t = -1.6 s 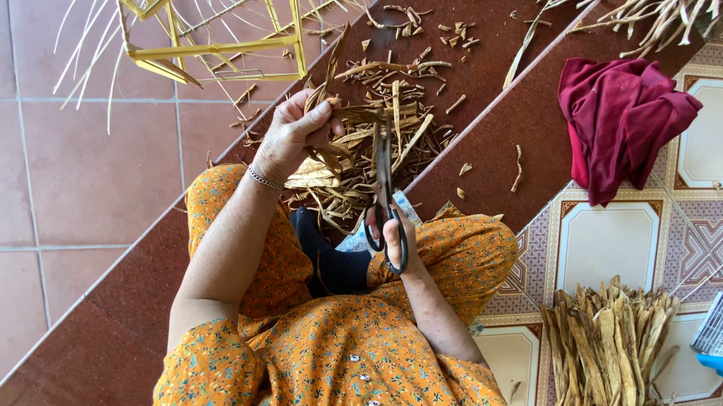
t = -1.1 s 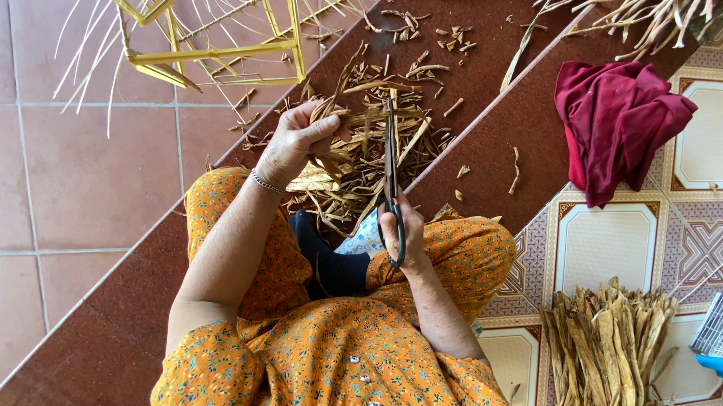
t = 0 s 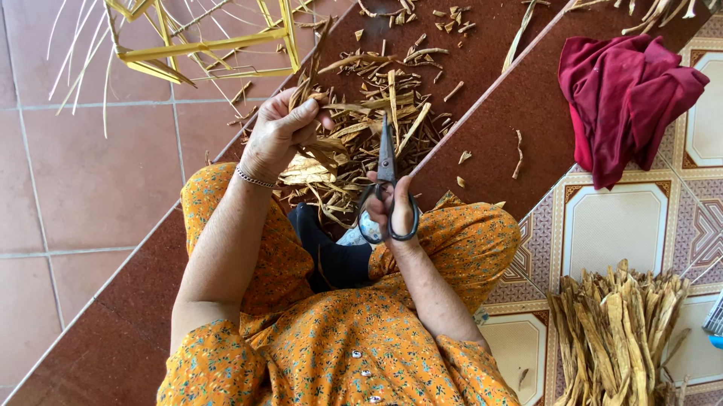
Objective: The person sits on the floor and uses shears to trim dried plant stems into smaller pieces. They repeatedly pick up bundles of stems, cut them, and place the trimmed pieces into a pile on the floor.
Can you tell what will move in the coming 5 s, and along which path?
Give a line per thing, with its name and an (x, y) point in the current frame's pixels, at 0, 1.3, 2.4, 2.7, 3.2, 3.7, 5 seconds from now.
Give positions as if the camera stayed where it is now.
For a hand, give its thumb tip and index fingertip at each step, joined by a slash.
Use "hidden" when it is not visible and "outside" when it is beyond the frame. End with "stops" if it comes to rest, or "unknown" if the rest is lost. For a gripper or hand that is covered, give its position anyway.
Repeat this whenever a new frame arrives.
black-handled metal shears: (387, 180) (451, 141) stops
small bunch of dried stems: (310, 108) (409, 94) outside (637, 379) hidden hidden hidden
bunch of long dried stems: hidden hidden (367, 124) (367, 124) (367, 124) (367, 124) (404, 118)
left hand: (309, 101)/(319, 101) (426, 115)/(430, 86) (317, 117)/(308, 96) (319, 113)/(308, 93) (309, 153)/(315, 150) (268, 152)/(274, 143) (370, 164)/(374, 139)
right hand: (411, 176)/(367, 175) (357, 168)/(368, 140) outside outside (609, 273)/(611, 269) (414, 123)/(409, 129) (421, 96)/(403, 93)

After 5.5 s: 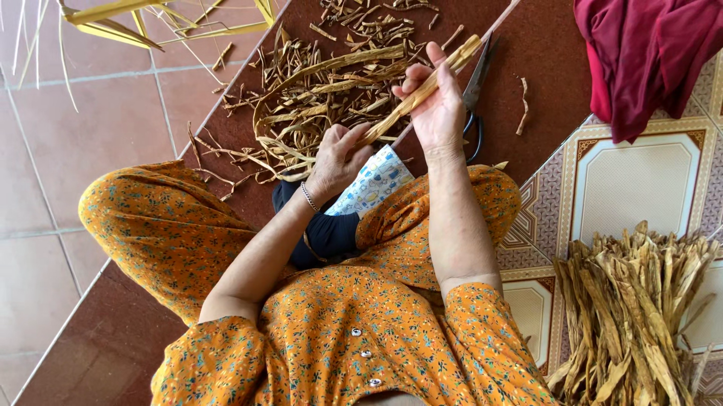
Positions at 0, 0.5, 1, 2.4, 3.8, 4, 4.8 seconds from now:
bunch of long dried stems: (413, 99) (434, 115) (449, 120) (408, 90) hidden (523, 93) (542, 90)
left hand: (367, 149)/(365, 126) (328, 155)/(331, 158) (297, 110)/(306, 103) (367, 82)/(367, 84) (284, 135)/(269, 100) (307, 134)/(305, 132) (325, 139)/(325, 142)
right hand: (443, 63)/(427, 44) (515, 67)/(513, 42) (486, 67)/(477, 46) (443, 67)/(431, 63) unknown

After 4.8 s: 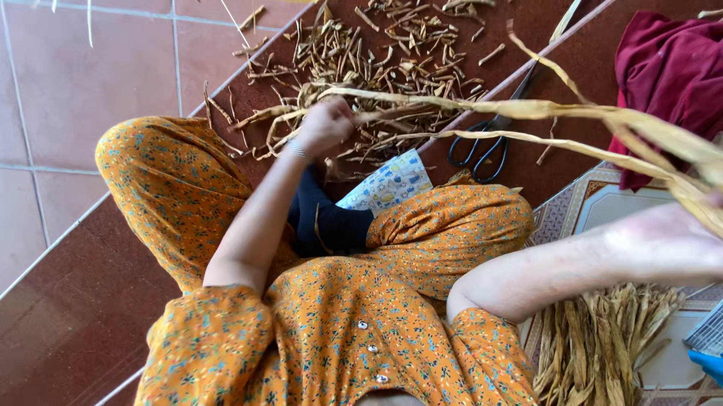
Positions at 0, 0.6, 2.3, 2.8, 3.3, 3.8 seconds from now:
bunch of long dried stems: (576, 122) (522, 135) (598, 160) (430, 115) (508, 169) (517, 202)
left hand: (350, 124)/(348, 127) (338, 103)/(333, 98) (330, 81)/(329, 80) (339, 74)/(347, 78) (293, 28)/(302, 41) (288, 25)/(302, 36)

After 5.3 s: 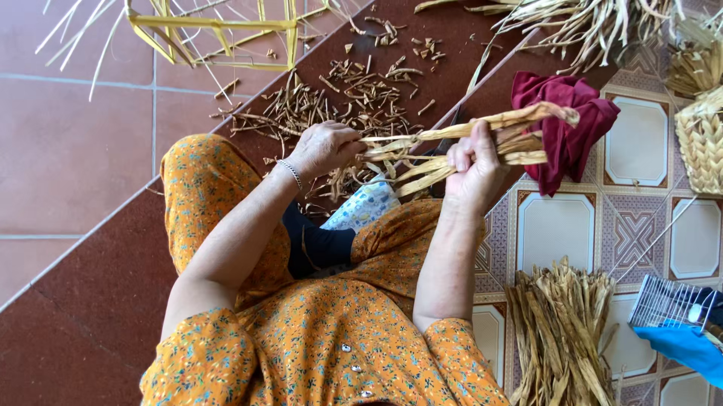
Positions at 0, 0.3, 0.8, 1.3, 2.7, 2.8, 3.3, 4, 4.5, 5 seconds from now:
bunch of long dried stems: (463, 144) (464, 141) (454, 133) (457, 133) (461, 143) (459, 140) (457, 145) (499, 139) (505, 148) (481, 153)
left hand: (363, 147)/(355, 145) (370, 147)/(376, 132) (393, 141)/(388, 124) (392, 147)/(392, 97) (361, 132)/(368, 120) (381, 132)/(380, 130) (376, 109)/(386, 116) (243, 91)/(238, 86) (355, 139)/(352, 151) (346, 138)/(351, 116)
right hand: (482, 125)/(473, 136) (480, 122)/(474, 123) (451, 118)/(452, 118) (456, 117)/(456, 117) (488, 119)/(490, 122) (481, 120)/(484, 121) (475, 128)/(479, 129) (602, 119)/(581, 130) (574, 126)/(554, 129) (504, 123)/(491, 127)

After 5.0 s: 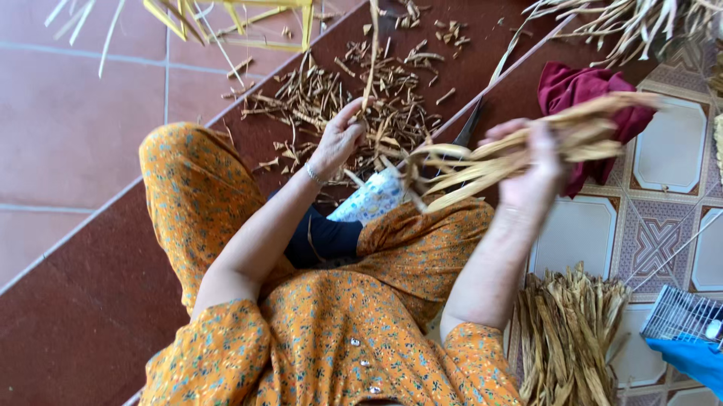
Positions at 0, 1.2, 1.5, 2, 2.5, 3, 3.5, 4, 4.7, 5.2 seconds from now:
bunch of long dried stems: (511, 152) (472, 162) (419, 146) (400, 162) (415, 156) (453, 178) (490, 157) (477, 153) (444, 123) (453, 123)
left hand: (364, 127)/(370, 103) (307, 82)/(323, 89) (329, 114)/(344, 128) (326, 138)/(340, 150) (337, 154)/(350, 165) (308, 148)/(309, 152) (305, 118)/(303, 107) (317, 102)/(311, 101) (389, 92)/(379, 92) (410, 127)/(415, 100)
right hand: (541, 123)/(526, 127) (478, 131)/(474, 129) (418, 135)/(407, 121) (395, 151)/(384, 154) (432, 136)/(426, 119) (485, 144)/(475, 141) (599, 187)/(585, 187) (558, 158)/(559, 165) (442, 107)/(437, 112) (456, 111)/(442, 116)

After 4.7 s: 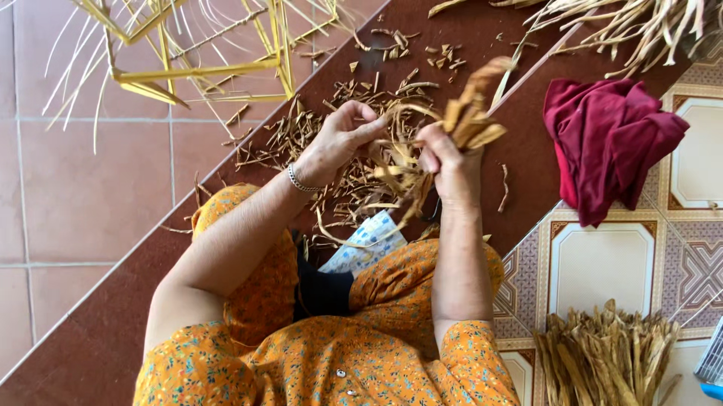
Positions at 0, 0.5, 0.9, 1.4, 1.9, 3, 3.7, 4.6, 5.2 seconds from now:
bunch of long dried stems: (441, 141) (452, 140) (465, 145) (493, 158) (491, 159) (435, 148) (433, 146) (444, 162) (446, 155)
left hand: (383, 119)/(375, 120) (405, 150)/(410, 123) (392, 154)/(376, 149) (363, 118)/(358, 110) (332, 80)/(346, 66) (360, 98)/(369, 100) (381, 253)/(382, 254) (402, 133)/(412, 157) (360, 104)/(371, 117)
right hand: (433, 126)/(431, 132) (452, 127)/(441, 135) (492, 117)/(483, 125) (534, 123)/(529, 120) (518, 119)/(513, 119) (428, 130)/(426, 122) (437, 119)/(433, 120) (434, 151)/(425, 151) (455, 132)/(448, 135)

